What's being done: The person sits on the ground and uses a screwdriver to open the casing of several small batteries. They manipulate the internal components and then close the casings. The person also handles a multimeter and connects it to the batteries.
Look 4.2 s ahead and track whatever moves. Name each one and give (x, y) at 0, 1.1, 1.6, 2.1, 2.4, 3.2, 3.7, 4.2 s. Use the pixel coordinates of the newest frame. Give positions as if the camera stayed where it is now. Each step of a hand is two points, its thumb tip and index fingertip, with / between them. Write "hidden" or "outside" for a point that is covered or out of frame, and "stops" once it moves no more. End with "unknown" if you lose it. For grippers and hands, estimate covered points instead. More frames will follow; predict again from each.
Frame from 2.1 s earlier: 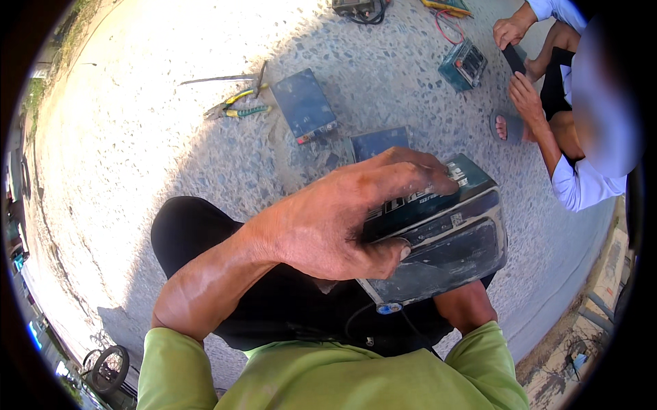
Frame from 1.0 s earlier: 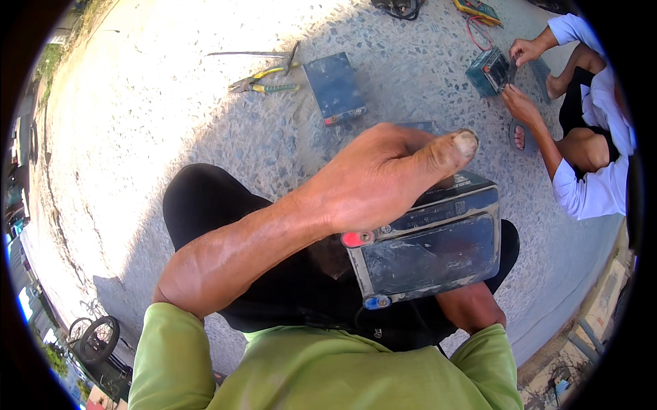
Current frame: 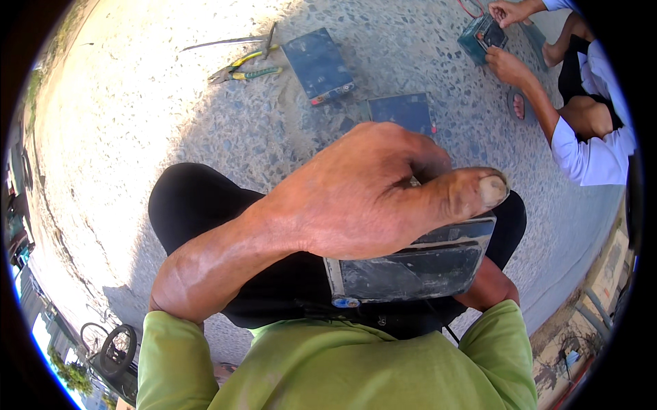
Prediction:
dusty dark green battery with red and blue terminals: (411, 261) (412, 252) (428, 220) (434, 230) (431, 232) (448, 179) (472, 189) (461, 145)
left hand: (483, 196)/(432, 202) (474, 192)/(430, 188) (472, 193)/(443, 124) (457, 199)/(446, 141) (432, 145)/(418, 137) (382, 133)/(390, 111) (433, 169)/(401, 114) (410, 135)/(370, 65)
right hand: (442, 152)/(410, 147) (407, 174)/(379, 175) (401, 167)/(373, 169) (400, 157)/(374, 160) (405, 160)/(379, 163) (456, 146)/(422, 141) (481, 138)/(446, 128) (489, 128)/(448, 117)

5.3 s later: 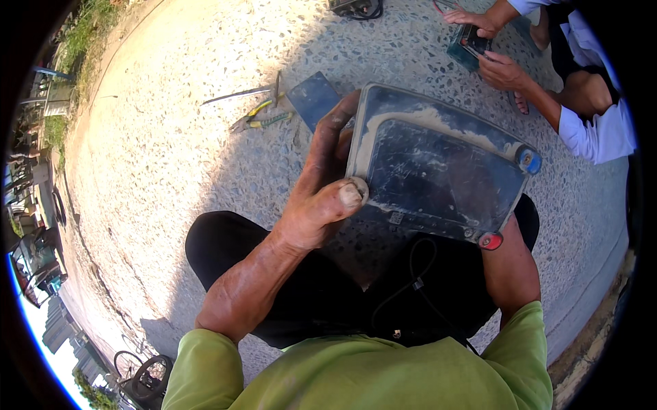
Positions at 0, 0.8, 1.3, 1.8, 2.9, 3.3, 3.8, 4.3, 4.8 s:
dusty dark green battery with red and blue terminals: (439, 166) (436, 163) (435, 160) (435, 155) (436, 161) (436, 158) (432, 156) stops
left hand: (362, 186)/(346, 109) (358, 185)/(346, 105) (362, 180)/(346, 107) (360, 167)/(346, 107) unknown

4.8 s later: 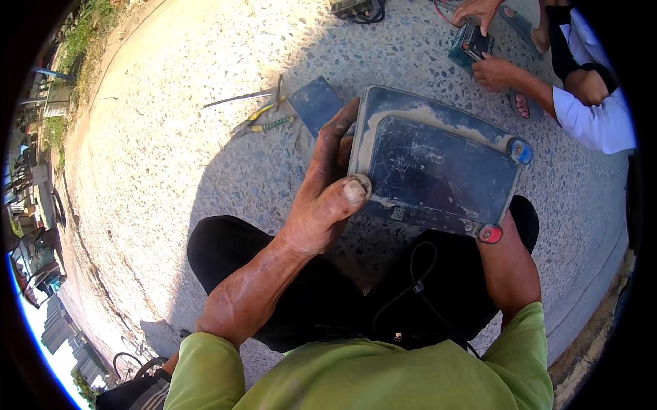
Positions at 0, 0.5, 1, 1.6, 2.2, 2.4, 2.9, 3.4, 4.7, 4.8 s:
dusty dark green battery with red and blue terminals: (435, 164) (434, 164) (431, 165) (369, 155) (369, 151) (370, 149) (369, 158) (341, 155) (370, 168) (369, 168)

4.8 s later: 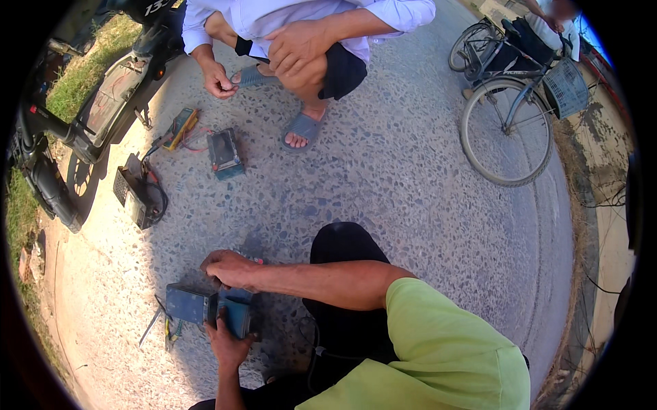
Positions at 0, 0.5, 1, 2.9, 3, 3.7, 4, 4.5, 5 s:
dusty dark green battery with red and blue terminals: (235, 315) (229, 320) (232, 324) (208, 341) (207, 342) (203, 343) (180, 345) stops
handful of small metal screws: hidden hidden hidden (218, 279) (217, 280) (214, 282) (222, 287) (230, 303) (224, 304)
left hand: (251, 337)/(221, 309) (240, 336)/(205, 313) (239, 340)/(203, 315) (239, 338)/(203, 329) (237, 338)/(204, 332) (205, 328)/(206, 321) (202, 318)/(196, 312) (218, 314)/(211, 302) (215, 312)/(210, 305)
right hand: (207, 270)/(204, 274) (200, 276)/(199, 281) (197, 281)/(198, 287) (204, 274)/(200, 278) (204, 274)/(200, 278) (205, 277)/(198, 281) (216, 286)/(207, 289) (224, 297)/(217, 305) (221, 298)/(220, 304)

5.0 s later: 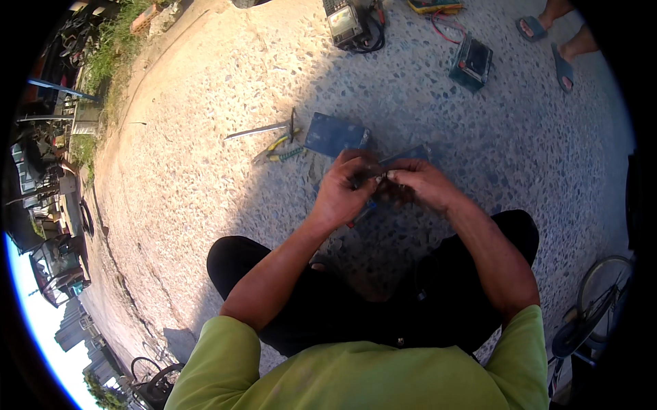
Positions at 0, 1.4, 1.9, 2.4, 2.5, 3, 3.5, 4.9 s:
handful of small metal screws: (386, 179) hidden hidden (415, 165) (412, 163) (412, 162) (410, 161) (392, 182)
left hand: (372, 180)/(376, 169) (365, 205)/(367, 196) (364, 208)/(367, 200) (365, 208)/(367, 197) (365, 208)/(367, 198) (366, 208)/(368, 199) (366, 209)/(368, 200) (352, 184)/(352, 179)
right hand: (391, 174)/(380, 176) (402, 151)/(395, 155) (402, 150)/(394, 155) (409, 141)/(394, 154) (411, 137)/(393, 154) (414, 132)/(391, 151) (411, 134)/(392, 151) (385, 154)/(372, 172)

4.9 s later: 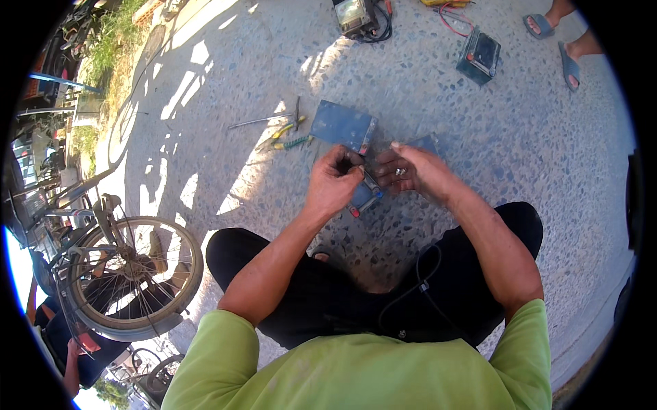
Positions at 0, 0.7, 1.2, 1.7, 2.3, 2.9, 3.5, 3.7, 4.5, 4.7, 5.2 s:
dusty dark green battery with red and blue terminals: (361, 192) (351, 178) (365, 157) stops
handful of small metal screws: (399, 171) (403, 161) (418, 153) (410, 149) (422, 142) (423, 138) (422, 137) (433, 129) (448, 119) (446, 121) (442, 127)
left hand: (358, 172)/(359, 168) (327, 177)/(329, 176) (335, 146)/(332, 143) (342, 184)/(345, 178) (347, 182)/(348, 177) (348, 182)/(350, 172) (348, 180)/(344, 176) stops
right hand: (394, 143)/(379, 161) (397, 140)/(386, 150) (412, 133)/(400, 141) (404, 127)/(390, 136) (419, 119)/(404, 126) (421, 114)/(406, 122) (420, 113)/(406, 122) (434, 102)/(418, 110) (462, 90)/(436, 96) (461, 91)/(434, 99) (444, 117)/(430, 104)

